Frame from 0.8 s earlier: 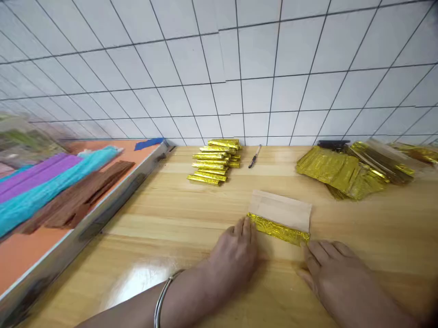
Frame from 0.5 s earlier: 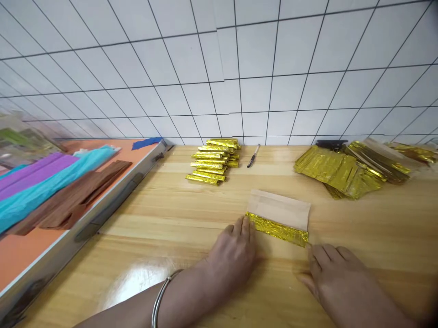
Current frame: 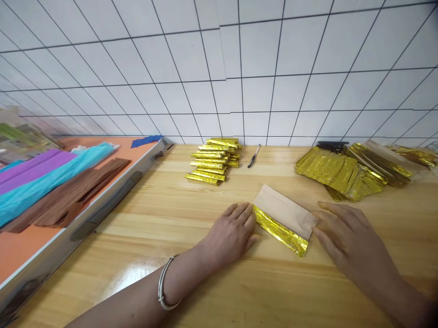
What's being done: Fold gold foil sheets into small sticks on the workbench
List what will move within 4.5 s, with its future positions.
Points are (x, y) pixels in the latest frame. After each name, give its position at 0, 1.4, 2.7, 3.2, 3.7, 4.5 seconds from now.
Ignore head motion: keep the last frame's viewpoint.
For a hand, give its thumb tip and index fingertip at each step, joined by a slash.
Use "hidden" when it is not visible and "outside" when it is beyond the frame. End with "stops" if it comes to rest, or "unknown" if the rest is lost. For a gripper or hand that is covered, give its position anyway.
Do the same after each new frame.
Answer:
gold foil sheet with brown paper backing: (283, 220) (276, 243) (271, 232) (272, 226) stops
left hand: (259, 236)/(258, 215) (265, 260)/(268, 252) (246, 272)/(253, 252) (255, 238)/(250, 243) (251, 235)/(249, 239) (255, 238)/(256, 227)
right hand: (318, 232)/(313, 219) (308, 257)/(294, 253) (301, 250)/(289, 233) (306, 236)/(298, 233) (301, 231)/(305, 237) (296, 233)/(299, 234)

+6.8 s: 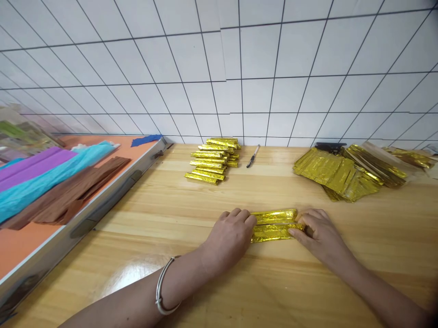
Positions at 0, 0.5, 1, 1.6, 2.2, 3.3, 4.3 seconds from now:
left hand: (251, 229)/(251, 230) (255, 238)/(257, 236) (255, 240)/(258, 235) (257, 242)/(267, 231) (256, 240)/(266, 226) (257, 244)/(269, 230) (277, 263)/(274, 214)
right hand: (292, 229)/(300, 231) (293, 229)/(300, 230) (299, 225)/(298, 217) (299, 224)/(292, 211) (298, 226)/(287, 218) (304, 259)/(307, 249) (280, 256)/(274, 221)

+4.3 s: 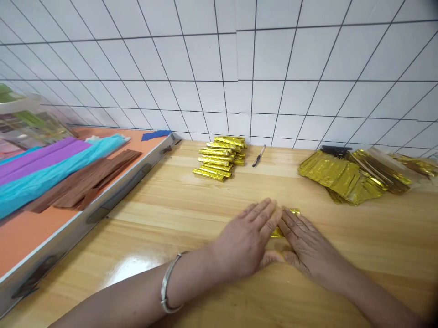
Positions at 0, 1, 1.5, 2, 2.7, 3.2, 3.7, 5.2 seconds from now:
left hand: (282, 256)/(280, 212) (288, 265)/(272, 218) (278, 254)/(277, 218) (276, 262)/(267, 221) (310, 324)/(289, 254) (285, 295)/(296, 246) (286, 301)/(297, 247) outside/(314, 305)
right hand: (283, 252)/(279, 218) (287, 243)/(285, 213) (255, 231)/(256, 207) (260, 222)/(265, 202) (260, 191)/(264, 176) (258, 192)/(261, 177) (255, 176)/(261, 172) (259, 191)/(262, 174)

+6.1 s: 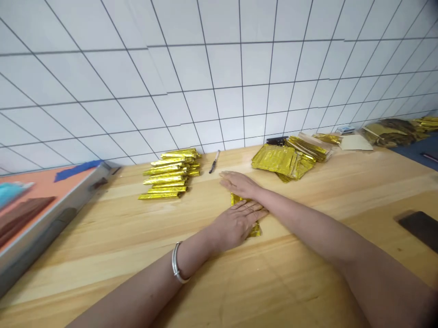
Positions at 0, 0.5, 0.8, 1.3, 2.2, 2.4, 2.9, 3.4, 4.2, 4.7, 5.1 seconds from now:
left hand: (257, 229)/(268, 212) (254, 225)/(246, 193) (248, 224)/(243, 194) (244, 218)/(243, 196) (243, 214)/(240, 195) (242, 213)/(239, 195) (240, 213)/(237, 196) (242, 215)/(246, 196) (241, 232)/(241, 192) (233, 233)/(236, 192) (237, 229)/(253, 215)
right hand: (221, 184)/(219, 176) (242, 203)/(239, 189) (245, 221)/(243, 197) (244, 226)/(243, 199) (247, 228)/(243, 202) unknown

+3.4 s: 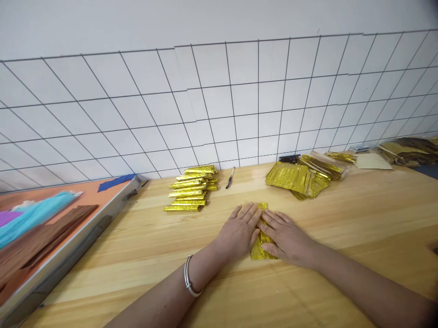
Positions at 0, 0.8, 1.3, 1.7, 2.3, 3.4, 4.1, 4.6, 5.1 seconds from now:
left hand: (260, 232)/(263, 212) (258, 249)/(257, 208) (250, 250)/(252, 208) (255, 246)/(271, 232) (253, 246)/(268, 244) (250, 253)/(265, 241) (252, 255)/(265, 240) (254, 256)/(264, 242) unknown
right hand: (263, 248)/(256, 222) (264, 251)/(257, 222) (264, 256)/(255, 222) (265, 256)/(254, 223) (265, 256)/(259, 217) (256, 219)/(246, 209) (246, 205)/(247, 200) (262, 203)/(260, 195) (242, 206)/(239, 194)

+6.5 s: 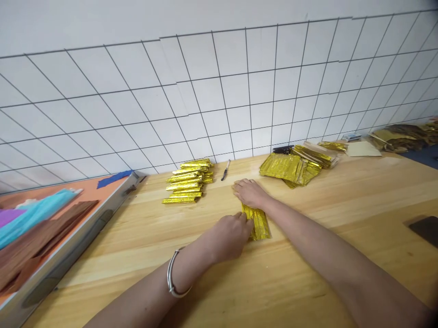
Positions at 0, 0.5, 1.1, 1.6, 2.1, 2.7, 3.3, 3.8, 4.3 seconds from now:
left hand: (240, 236)/(247, 233) (255, 248)/(259, 242) (264, 270)/(268, 238) (263, 272)/(264, 242) (260, 274)/(262, 246) (246, 211)/(249, 211) (240, 235)/(248, 228) (257, 252)/(263, 232) (263, 264)/(264, 233)
right hand: (235, 194)/(233, 188) (235, 194)/(233, 189) (235, 192)/(232, 185) (236, 184)/(236, 180) (234, 189)/(234, 190) (231, 182)/(233, 184) (230, 185)/(230, 180) (231, 182)/(232, 184) (237, 178)/(236, 176)

